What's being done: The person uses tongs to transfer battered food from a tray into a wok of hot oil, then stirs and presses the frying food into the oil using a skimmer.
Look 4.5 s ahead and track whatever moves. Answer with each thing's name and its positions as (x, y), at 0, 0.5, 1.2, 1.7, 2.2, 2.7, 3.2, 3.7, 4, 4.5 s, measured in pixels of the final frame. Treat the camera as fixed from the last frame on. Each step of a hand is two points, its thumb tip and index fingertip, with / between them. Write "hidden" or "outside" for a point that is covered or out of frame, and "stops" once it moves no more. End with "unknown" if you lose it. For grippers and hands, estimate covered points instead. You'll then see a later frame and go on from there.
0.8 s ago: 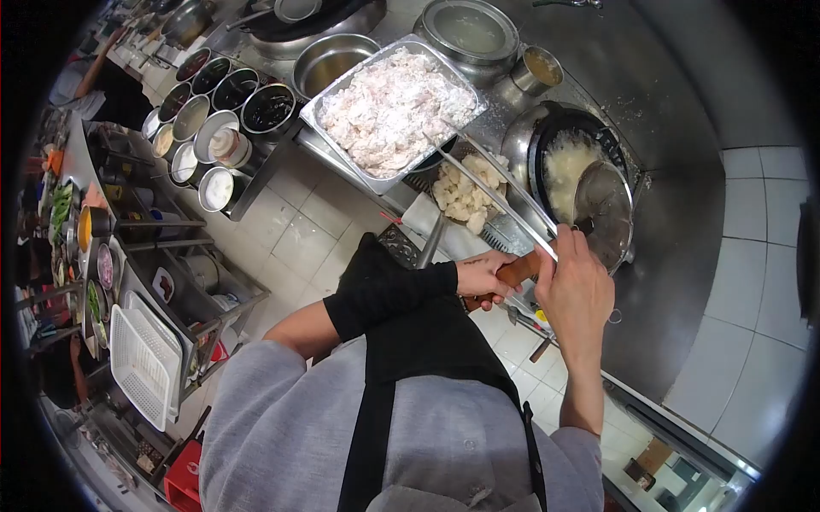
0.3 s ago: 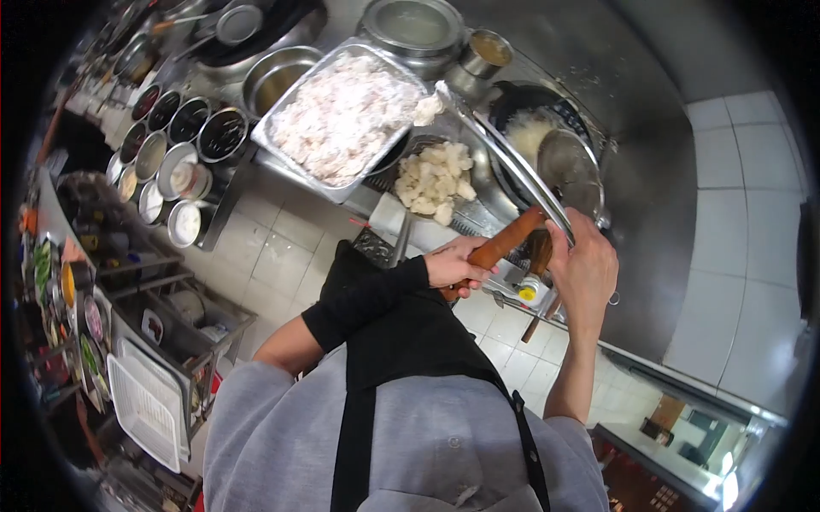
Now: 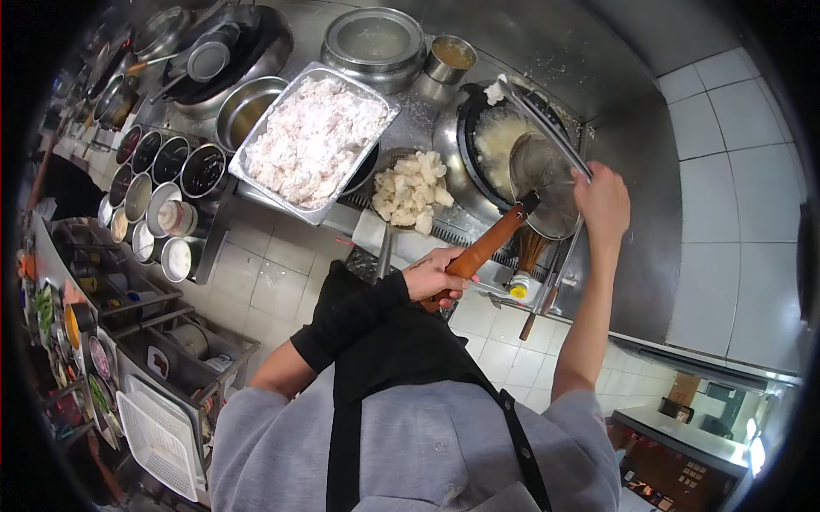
long metal tongs: (548, 124) (543, 110) (359, 207) (401, 166) (526, 145) (401, 174) (365, 143) (413, 139) (552, 128) (597, 134)
mesh skimmer with wooden handle: (525, 206) (513, 199) (495, 196) (504, 192) (540, 219) (502, 198) (498, 193) (495, 189) (525, 200) (535, 202)
white battered food piece: hidden hidden hidden hidden hidden hidden hidden (335, 100) (484, 81) hidden
left hand: (467, 288)/(481, 265) (462, 287)/(475, 264) (453, 279)/(461, 271) (461, 277)/(472, 256) (477, 297)/(493, 275) (459, 280)/(462, 267) (450, 282)/(461, 262) (453, 276)/(462, 258) (463, 286)/(478, 264) (470, 291)/(484, 265)
right hand: (580, 172)/(589, 173) (568, 146)/(582, 152) (432, 244)/(426, 206) (475, 221)/(486, 205) (550, 166)/(553, 166) (464, 217)/(481, 205) (416, 182)/(431, 176) (473, 187)/(487, 173) (585, 181)/(595, 181) (600, 148)/(605, 149)

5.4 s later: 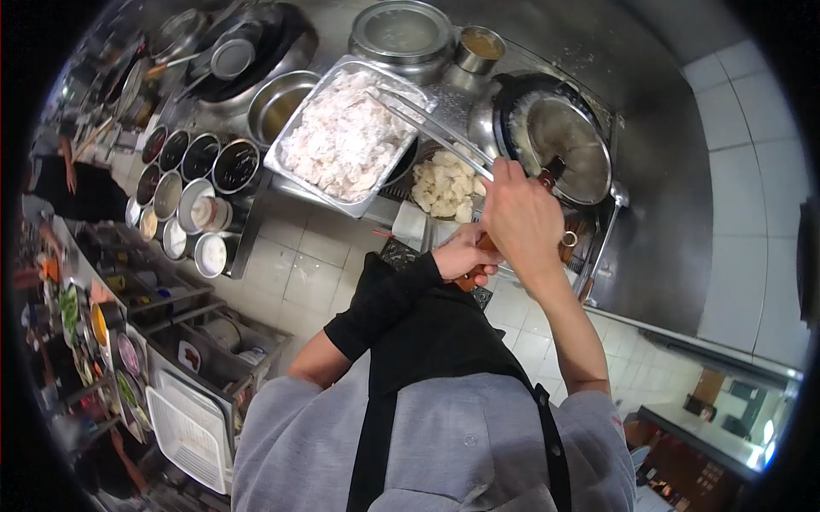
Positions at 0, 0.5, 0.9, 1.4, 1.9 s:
long metal tongs: (442, 134) (642, 218) (635, 231) (642, 197) (518, 263)
mesh skimmer with wooden handle: (548, 175) (553, 151) (568, 167) (555, 173) (573, 176)
left hand: (501, 261)/(509, 248) (492, 239)/(501, 221) (496, 249)/(507, 232) (503, 258)/(513, 239) (509, 255)/(518, 237)
right hand: (487, 186)/(501, 171) (646, 268)/(652, 274) (629, 271)/(636, 277) (630, 265)/(635, 269) (510, 302)/(518, 304)

